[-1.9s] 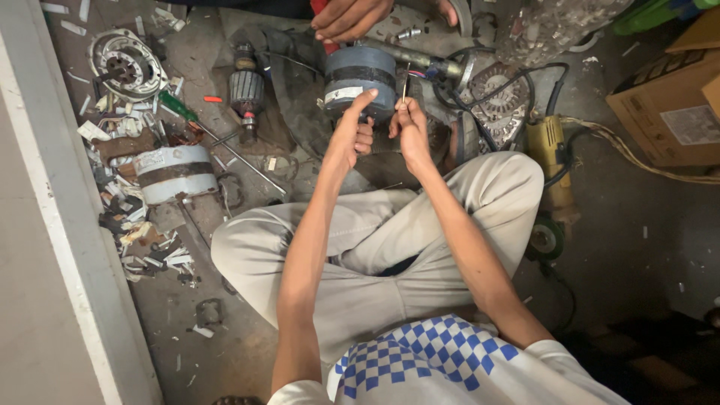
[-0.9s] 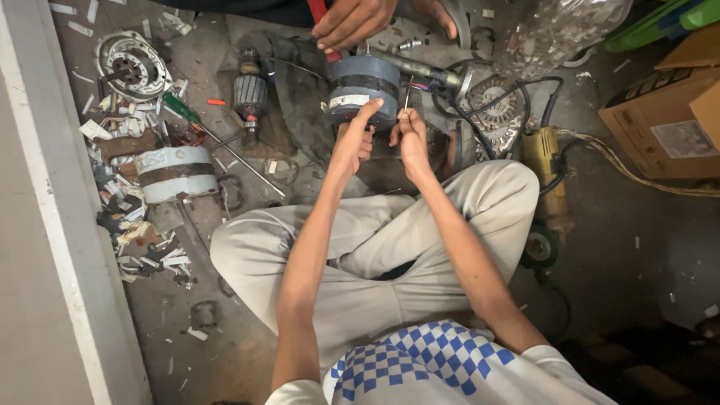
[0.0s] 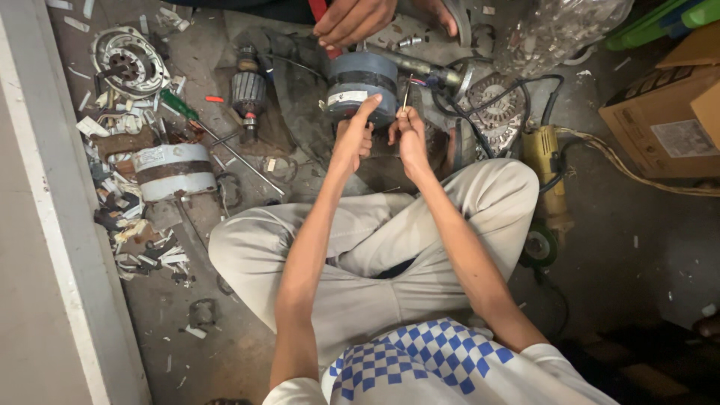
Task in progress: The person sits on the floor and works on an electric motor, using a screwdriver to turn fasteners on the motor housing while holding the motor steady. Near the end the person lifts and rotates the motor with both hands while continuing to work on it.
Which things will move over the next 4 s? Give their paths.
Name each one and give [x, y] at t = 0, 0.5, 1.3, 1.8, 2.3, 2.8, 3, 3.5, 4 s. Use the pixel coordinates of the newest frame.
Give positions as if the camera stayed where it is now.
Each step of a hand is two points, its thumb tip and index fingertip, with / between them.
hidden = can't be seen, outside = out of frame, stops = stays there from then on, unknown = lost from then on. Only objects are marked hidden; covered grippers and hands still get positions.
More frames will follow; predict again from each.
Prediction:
left hand: [375, 98]/[367, 128] [367, 94]/[365, 126] [395, 121]/[359, 130] [375, 108]/[365, 130] [379, 102]/[365, 123] [378, 99]/[363, 121] stops

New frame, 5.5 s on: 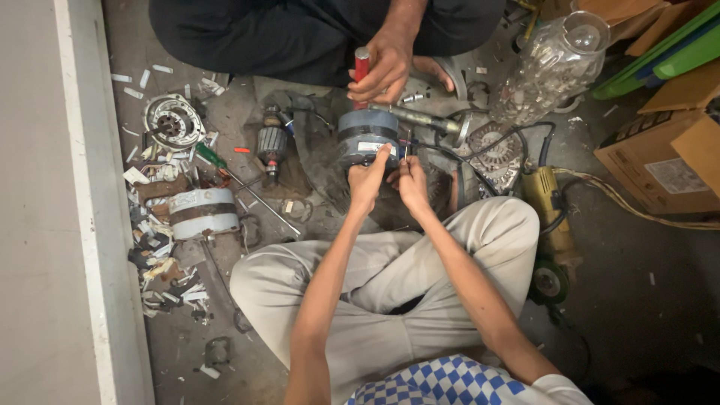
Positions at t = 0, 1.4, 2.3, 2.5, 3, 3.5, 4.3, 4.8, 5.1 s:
left hand: [385, 146]/[386, 158] [389, 147]/[381, 167] [388, 136]/[383, 142] [389, 140]/[385, 144] [391, 132]/[388, 137] [392, 116]/[385, 125] [387, 127]/[376, 158] [389, 143]/[384, 169] [392, 147]/[387, 174]
right hand: [403, 156]/[397, 161] [402, 155]/[398, 159] [403, 149]/[396, 152] [403, 153]/[396, 155] [403, 150]/[396, 152] [397, 140]/[389, 142] [397, 149]/[390, 151] [410, 161]/[404, 165] [413, 167]/[408, 172]

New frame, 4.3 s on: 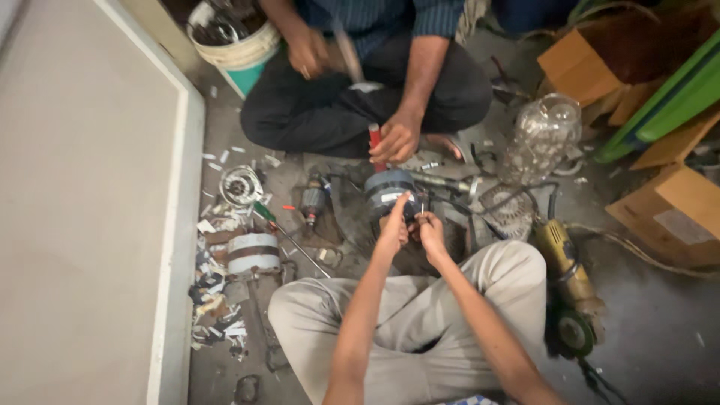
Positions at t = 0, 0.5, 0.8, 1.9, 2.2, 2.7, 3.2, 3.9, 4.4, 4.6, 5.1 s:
thin metal bolt: [422, 208] [433, 213] [435, 217] [433, 216] [432, 216] [430, 216] [438, 212] stops
left hand: [407, 190]/[398, 216] [409, 204]/[406, 227] [412, 207]/[409, 231] [406, 211]/[410, 223] [406, 211]/[409, 226] [405, 211]/[406, 226] [407, 208]/[406, 220] [410, 212]/[409, 221] [410, 212]/[406, 225] stops
right hand: [418, 210]/[412, 212] [431, 222]/[426, 225] [435, 227]/[430, 231] [430, 227]/[426, 233] [429, 227]/[425, 233] [429, 226]/[424, 233] [436, 220]/[430, 224] stops

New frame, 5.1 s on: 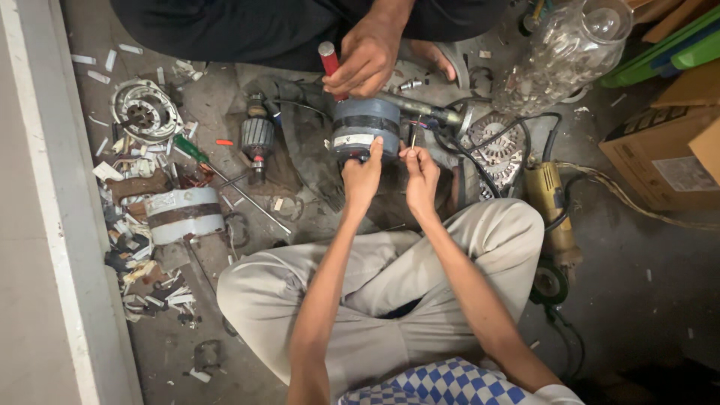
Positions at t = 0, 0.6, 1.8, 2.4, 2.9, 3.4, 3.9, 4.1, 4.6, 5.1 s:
blue-gray electric motor with white label: [366, 130] [364, 131] [369, 141] [381, 159] [379, 157] [365, 130] [365, 128] [363, 127] [359, 130] [365, 131]
thin metal bolt: [413, 141] [412, 141] [434, 140] [444, 148] [442, 145] [410, 137] [407, 135] [405, 132] [391, 139] [405, 139]
left hand: [378, 141]/[372, 155] [368, 139]/[371, 154] [361, 155]/[377, 170] [391, 185]/[381, 169] [388, 182]/[378, 167] [361, 138]/[375, 169] [361, 134]/[377, 164] [360, 131]/[376, 162] [346, 132]/[370, 161] [343, 132]/[370, 161]
right hand: [410, 151]/[404, 156] [411, 151]/[402, 158] [428, 149]/[420, 151] [437, 158]/[430, 157] [435, 155]/[429, 155] [410, 147]/[401, 154] [404, 149]/[398, 155] [401, 146]/[395, 152] [391, 152]/[387, 158] [401, 152]/[396, 158]

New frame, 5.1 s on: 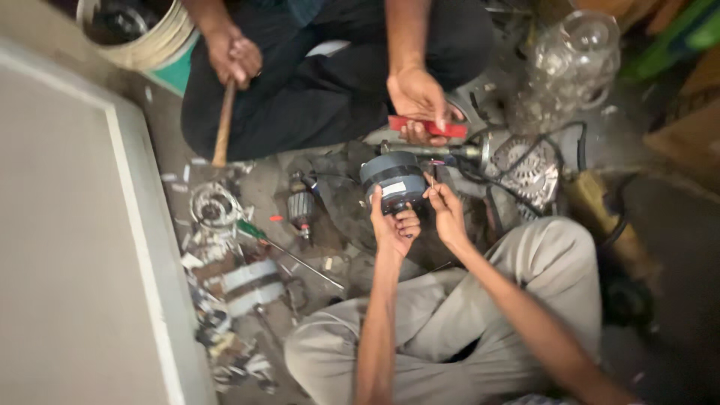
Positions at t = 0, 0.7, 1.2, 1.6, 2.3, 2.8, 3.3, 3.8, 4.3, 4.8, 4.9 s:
left hand: [374, 188]/[404, 207] [415, 181]/[417, 183] [415, 180]/[418, 179] [411, 180]/[414, 193] [410, 189]/[416, 211] [408, 190]/[412, 214] [411, 188]/[414, 211] [403, 187]/[410, 210] [394, 188]/[404, 213] [406, 188]/[412, 213] [408, 189]/[413, 211]
right hand: [433, 193]/[429, 199] [446, 186]/[444, 194] [445, 184]/[443, 192] [440, 184]/[438, 193] [440, 193]/[437, 199] [439, 195]/[436, 202] [443, 192]/[440, 202] [435, 193]/[432, 199] [427, 195]/[427, 202] [438, 194]/[438, 201] [440, 194]/[439, 202]

